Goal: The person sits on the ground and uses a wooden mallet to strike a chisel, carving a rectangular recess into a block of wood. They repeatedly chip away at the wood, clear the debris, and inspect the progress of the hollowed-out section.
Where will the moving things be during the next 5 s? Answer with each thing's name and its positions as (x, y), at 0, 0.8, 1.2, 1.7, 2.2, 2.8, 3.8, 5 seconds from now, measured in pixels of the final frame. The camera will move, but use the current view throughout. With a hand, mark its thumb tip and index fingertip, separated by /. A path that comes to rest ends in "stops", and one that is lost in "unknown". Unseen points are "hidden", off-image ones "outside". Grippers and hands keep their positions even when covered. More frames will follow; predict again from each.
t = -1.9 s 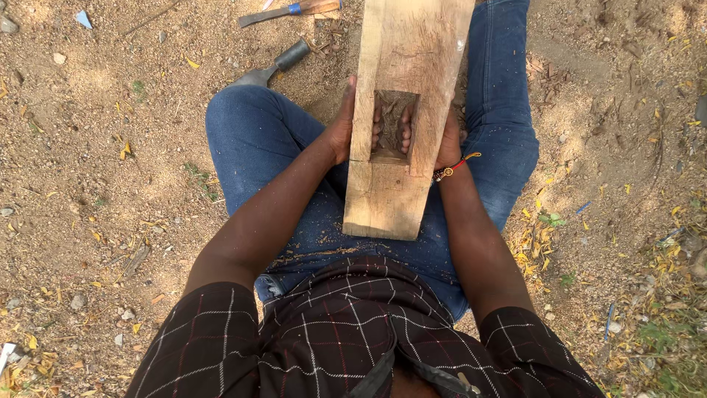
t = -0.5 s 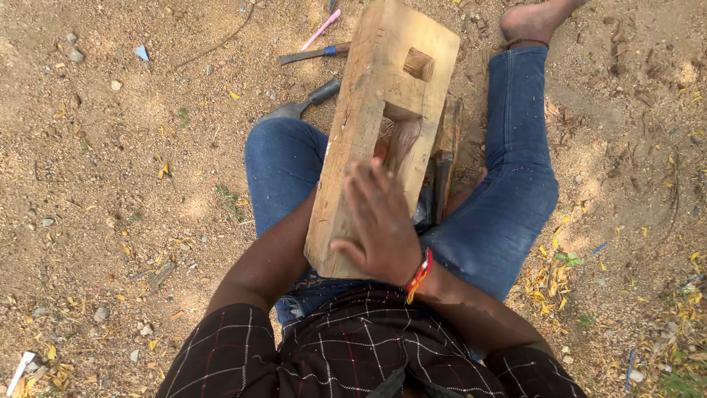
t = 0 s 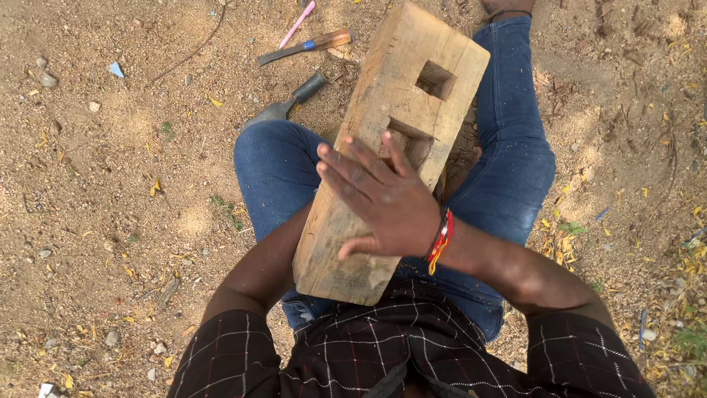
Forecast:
large wooden block with two rectangular holes: (392, 153) (385, 185) (375, 179) (376, 182) (377, 114) (377, 110) (376, 106) (388, 116)
left hand: (350, 144)/(388, 143) (341, 136)/(392, 147) (300, 113)/(351, 107) (303, 97)/(353, 90) (322, 78)/(302, 58) (299, 73)/(272, 78) (288, 75)/(279, 70) (277, 88)/(285, 95)
right hand: (336, 255)/(325, 163) (464, 106)/(435, 110) (443, 106)/(435, 114) (452, 98)/(450, 120) (456, 96)/(468, 112) (468, 109)/(467, 120) (473, 120)/(471, 126) (481, 126)/(477, 129)

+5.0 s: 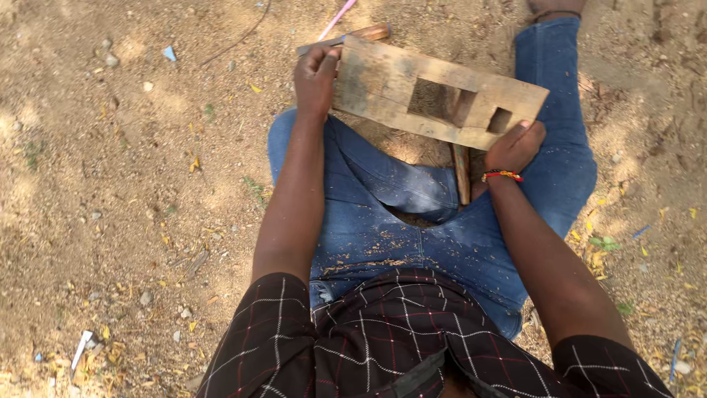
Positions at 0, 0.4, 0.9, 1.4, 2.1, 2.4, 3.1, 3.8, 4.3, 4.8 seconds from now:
large wooden block with two rectangular holes: (433, 95) (435, 98) (433, 95) (424, 96) (424, 95) (423, 99) (424, 97) (423, 92) (425, 83) (433, 89)
left hand: (333, 52)/(338, 60) (330, 48)/(337, 62) (326, 43)/(334, 56) (322, 45)/(330, 58) (317, 32)/(325, 47) (313, 39)/(322, 56) (368, 71)/(353, 67) (433, 148)/(424, 121) (434, 154)/(428, 116) (414, 87)/(413, 78)
right hand: (526, 120)/(521, 124) (527, 120)/(522, 124) (518, 118)/(523, 121) (495, 116)/(516, 120) (494, 116)/(514, 121) (491, 118)/(514, 122) (486, 115)/(513, 113) (487, 112)/(515, 106) (490, 106)/(517, 105) (495, 113)/(521, 112)

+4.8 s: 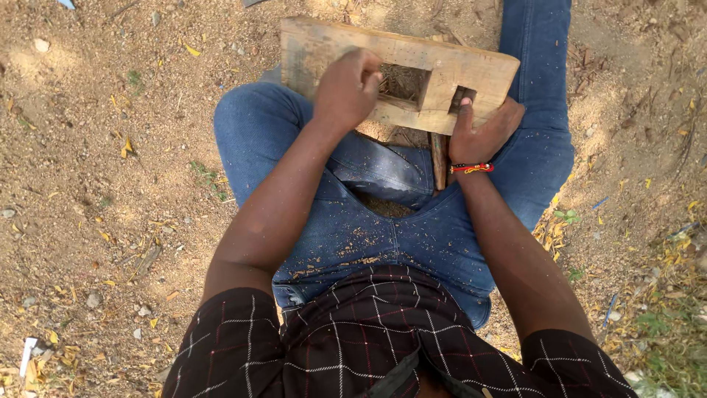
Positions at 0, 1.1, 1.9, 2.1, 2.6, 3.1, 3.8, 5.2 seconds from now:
large wooden block with two rectangular holes: (398, 77) (378, 88) (376, 81) (376, 81) (376, 81) (376, 81) (395, 66) (404, 63)
wooden mallet: (439, 153) (439, 153) (439, 153) (439, 153) (439, 153) (439, 153) (441, 129) (503, 75)
left hand: (376, 76)/(374, 65) (389, 140)/(392, 96) (388, 179)/(367, 148) (386, 177)/(369, 144) (381, 180)/(366, 152) (377, 181)/(365, 152) (390, 111)/(395, 75) (373, 75)/(366, 53)
right hand: (465, 99)/(492, 97) (465, 95)/(472, 97) (448, 159)/(471, 152) (448, 155)/(463, 161) (450, 155)/(466, 165) (452, 155)/(468, 170) (426, 146)/(445, 133) (469, 121)/(470, 123)

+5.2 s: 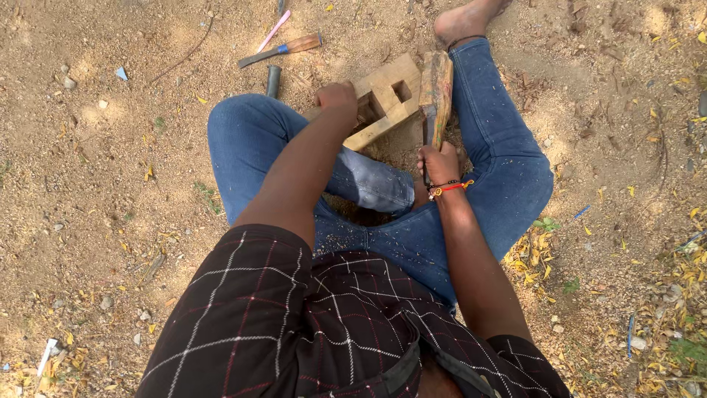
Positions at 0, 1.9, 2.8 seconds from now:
wooden mallet: (435, 102) (416, 111) (425, 115)
left hand: (347, 113)/(343, 96) outside (370, 69)/(371, 56)
right hand: (424, 149)/(425, 151) (393, 164)/(406, 166) (399, 158)/(416, 153)

